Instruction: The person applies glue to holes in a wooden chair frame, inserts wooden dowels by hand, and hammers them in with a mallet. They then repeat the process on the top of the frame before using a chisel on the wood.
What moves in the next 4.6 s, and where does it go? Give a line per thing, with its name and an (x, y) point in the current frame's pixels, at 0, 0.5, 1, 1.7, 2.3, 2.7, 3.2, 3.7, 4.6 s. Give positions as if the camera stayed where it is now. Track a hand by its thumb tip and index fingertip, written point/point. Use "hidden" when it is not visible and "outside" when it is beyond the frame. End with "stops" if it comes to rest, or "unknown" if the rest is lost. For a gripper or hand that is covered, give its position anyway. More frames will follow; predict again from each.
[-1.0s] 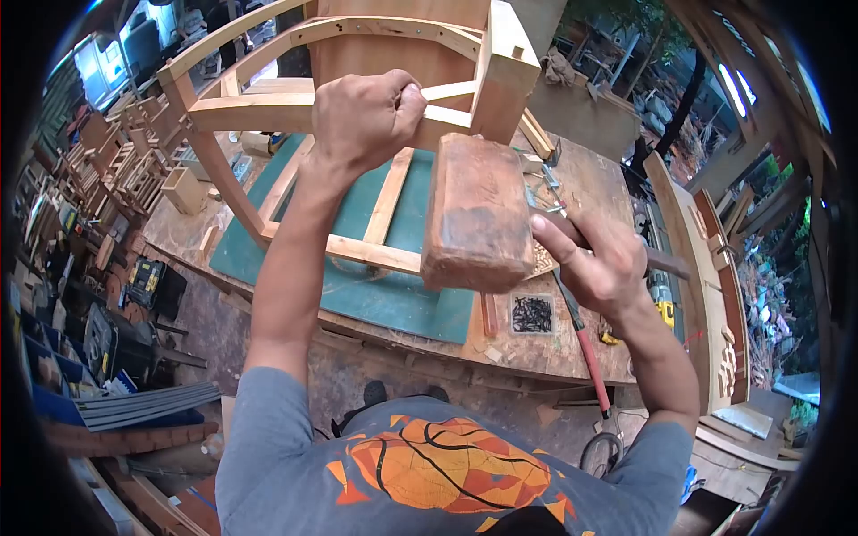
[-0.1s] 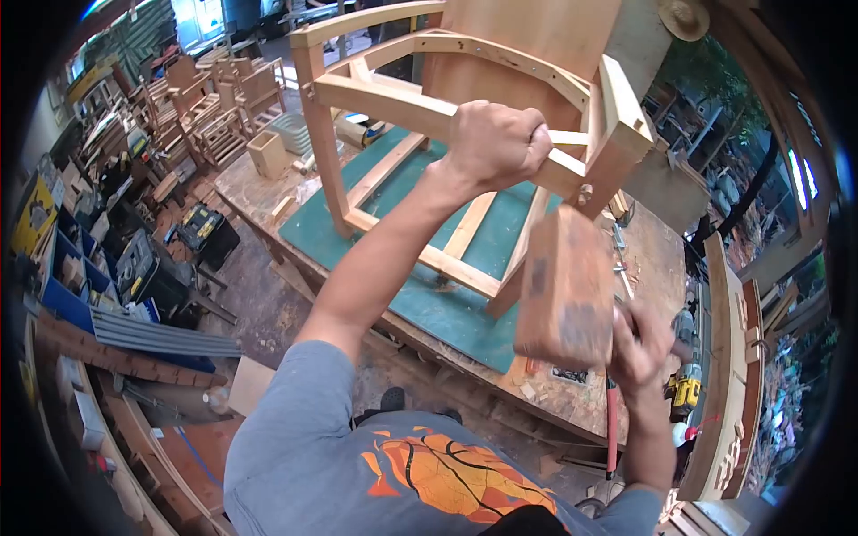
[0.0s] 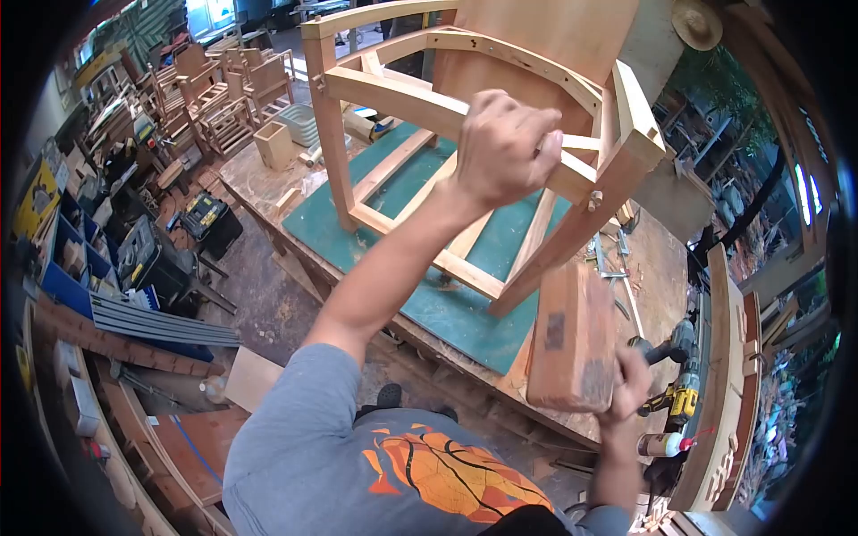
wooden chair frame: (469, 147) (496, 155) (509, 162) (508, 141) (463, 153) (498, 163) stops
wooden mallet: (576, 338) (603, 388) (631, 359) (616, 333) (605, 315) stops
thin-bladed tool with pale wooden handle: (286, 198) (286, 198) hidden hidden hidden hidden hidden hidden (279, 176)
left hand: (543, 146)/(541, 132) (601, 219)/(588, 198) (444, 185)/(486, 191) (465, 225)/(440, 209) (337, 184)/(333, 174) (339, 124)/(343, 123) (455, 285)/(442, 258) (307, 185)/(296, 179) (287, 208)/(315, 203)
right hand: (601, 362)/(599, 357) (582, 414)/(587, 407) (615, 387)/(633, 371) (600, 192)/(616, 177) (576, 209)/(589, 203) (561, 282)/(584, 275) (553, 369)/(558, 362) (539, 367)/(548, 358) (398, 275)/(424, 242)

